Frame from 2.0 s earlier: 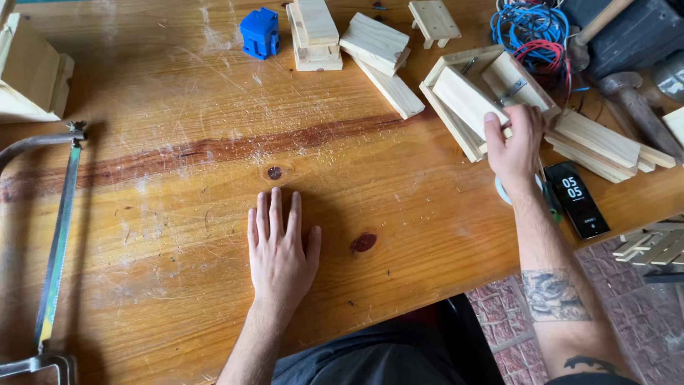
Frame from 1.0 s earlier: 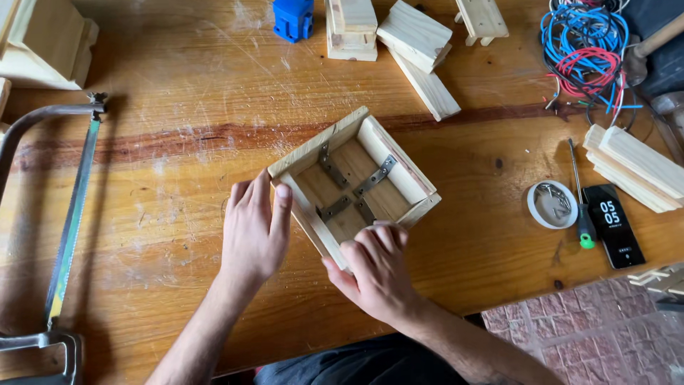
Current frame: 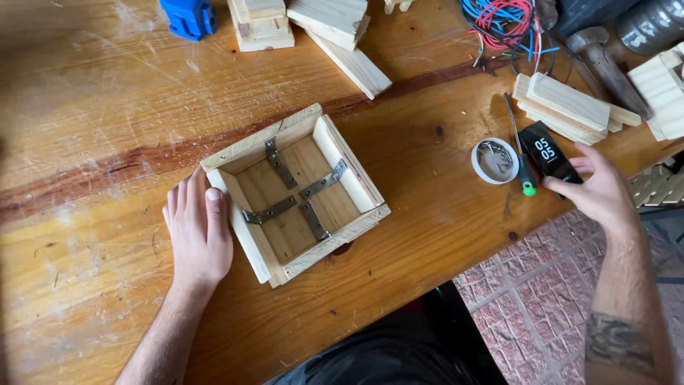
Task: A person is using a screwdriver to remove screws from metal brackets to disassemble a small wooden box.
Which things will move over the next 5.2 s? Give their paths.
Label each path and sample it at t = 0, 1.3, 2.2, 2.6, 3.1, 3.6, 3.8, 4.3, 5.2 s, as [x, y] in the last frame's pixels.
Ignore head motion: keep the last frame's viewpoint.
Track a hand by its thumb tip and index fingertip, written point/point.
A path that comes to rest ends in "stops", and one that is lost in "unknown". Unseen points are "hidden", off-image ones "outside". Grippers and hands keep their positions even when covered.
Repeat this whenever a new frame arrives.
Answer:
green and black screwdriver: [525, 171] [584, 135] outside outside outside outside [383, 12] [252, 131] [270, 153]
black smartphone: [550, 157] [553, 147] outside outside outside outside stops
left hand: [208, 192]/[212, 171] [242, 195]/[205, 156] [242, 197]/[207, 157] [243, 199]/[213, 161] [244, 198]/[213, 160] [239, 198]/[205, 159] [225, 197]/[198, 152] [258, 236]/[264, 200] [249, 222]/[243, 233]
right hand: [546, 183]/[579, 146] [547, 150]/[594, 139] outside outside outside outside outside/[420, 0] [270, 166]/[278, 128] [300, 183]/[332, 125]

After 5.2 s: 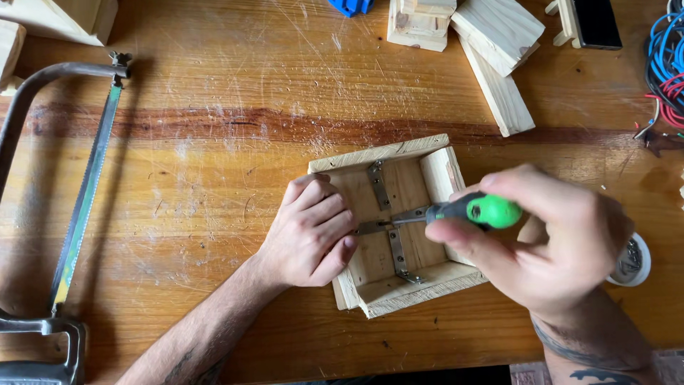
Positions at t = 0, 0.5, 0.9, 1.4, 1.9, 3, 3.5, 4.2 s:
green and black screwdriver: [462, 211] [449, 230] [443, 230] [463, 228] [454, 232] [463, 218] [467, 229] [418, 219]
left hand: [353, 232]/[338, 237] [350, 232]/[338, 237] [348, 232]/[347, 236] [319, 219]/[336, 214] [332, 228]/[345, 228] [329, 234]/[354, 229] [330, 235]/[353, 231] [340, 233]/[356, 233]
right hand: [435, 224]/[503, 180] [484, 248]/[439, 208] [482, 242]/[468, 227] [509, 248]/[467, 212] [483, 259]/[486, 213] [470, 235]/[491, 185] [408, 228]/[431, 215] [392, 224]/[384, 217]

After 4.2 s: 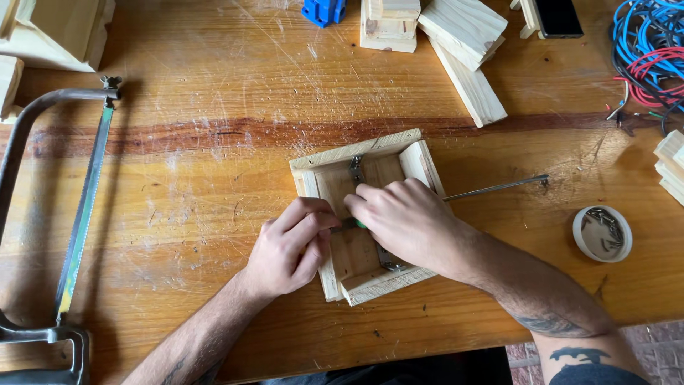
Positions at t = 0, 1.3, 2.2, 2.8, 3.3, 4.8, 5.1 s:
green and black screwdriver: [401, 211] [628, 233] [337, 82] [402, 187] [395, 202] [398, 191] [378, 209]
white round lid holding screws: [602, 233] [603, 228] [317, 95] stops
left hand: [323, 227]/[339, 227] [320, 223]/[339, 223] [332, 229]/[343, 222] [320, 223]/[336, 208] [326, 223]/[335, 214] stops
right hand: [376, 217]/[368, 211] [572, 245]/[610, 218] [309, 136]/[326, 72] [459, 166]/[441, 156] [398, 216]/[395, 192] [375, 207]/[403, 167] [373, 222]/[380, 171]

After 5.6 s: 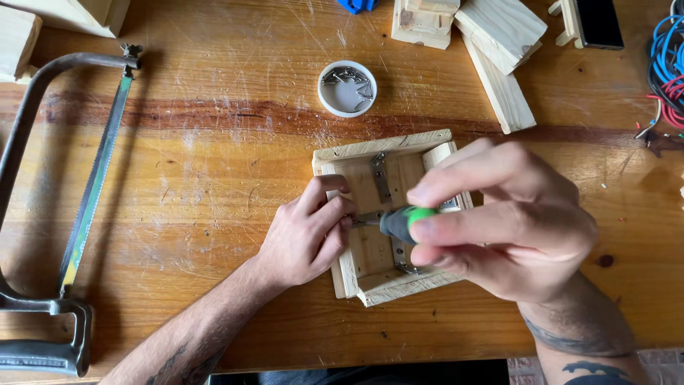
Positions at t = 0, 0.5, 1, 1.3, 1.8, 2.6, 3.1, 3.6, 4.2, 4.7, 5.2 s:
green and black screwdriver: [403, 224] [390, 222] [402, 207] [394, 217] [398, 223] [405, 222] [405, 210] [407, 206] [403, 205] [406, 201] [412, 192]
right hand: [421, 259]/[426, 237] [431, 237]/[403, 220] [439, 219]/[415, 200] [423, 241]/[408, 214] [419, 272]/[410, 228] [413, 261]/[411, 239] [456, 214]/[411, 201] [425, 225]/[409, 194] [438, 212]/[408, 196] [421, 226]/[418, 203] [433, 218]/[420, 184]

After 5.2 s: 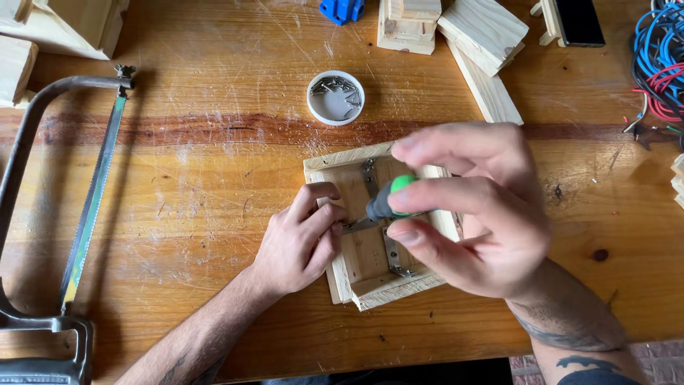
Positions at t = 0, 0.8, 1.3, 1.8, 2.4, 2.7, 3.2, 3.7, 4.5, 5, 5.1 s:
green and black screwdriver: [390, 199] [389, 195] [391, 208] [578, 217] [413, 208] [415, 210] [414, 212] [415, 212] [418, 214] stops
right hand: [411, 222]/[398, 191] [419, 202]/[399, 188] [406, 225]/[400, 194] [556, 201]/[548, 184] [371, 227]/[371, 226] [371, 225]/[369, 227] [373, 225]/[367, 223] [375, 220]/[362, 223] [378, 225]/[362, 216] [375, 228]/[367, 222] [381, 230]/[375, 228]

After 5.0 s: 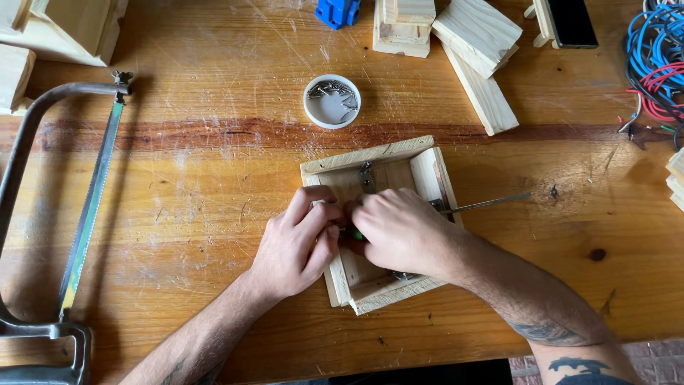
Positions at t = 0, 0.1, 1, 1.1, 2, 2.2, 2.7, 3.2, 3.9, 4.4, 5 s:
wooden side panel with metal bracket: [329, 238] [329, 238] [322, 240] [320, 242] [219, 147] [220, 145] [219, 143] [211, 146] stops
green and black screwdriver: [415, 218] [417, 219] [381, 114] [378, 88] [452, 150] [474, 143] [648, 184] [436, 179] [419, 161] [423, 171] [428, 160]
left hand: [332, 229]/[338, 223] [332, 228]/[338, 224] [339, 241]/[338, 229] [334, 239]/[334, 232] [202, 157]/[183, 106] [208, 149]/[207, 128] [209, 140]/[212, 135] [274, 169]/[277, 151] [312, 183]/[306, 169] [327, 222]/[325, 218] [359, 249]/[377, 214]
right hand: [372, 230]/[363, 224] [377, 233]/[371, 230] [362, 121]/[364, 122] [351, 99]/[354, 93] [414, 163]/[416, 138] [429, 154]/[438, 129] [545, 145]/[546, 122] [436, 196]/[434, 159] [414, 175]/[416, 136] [416, 184]/[417, 149] [414, 161]/[423, 118]

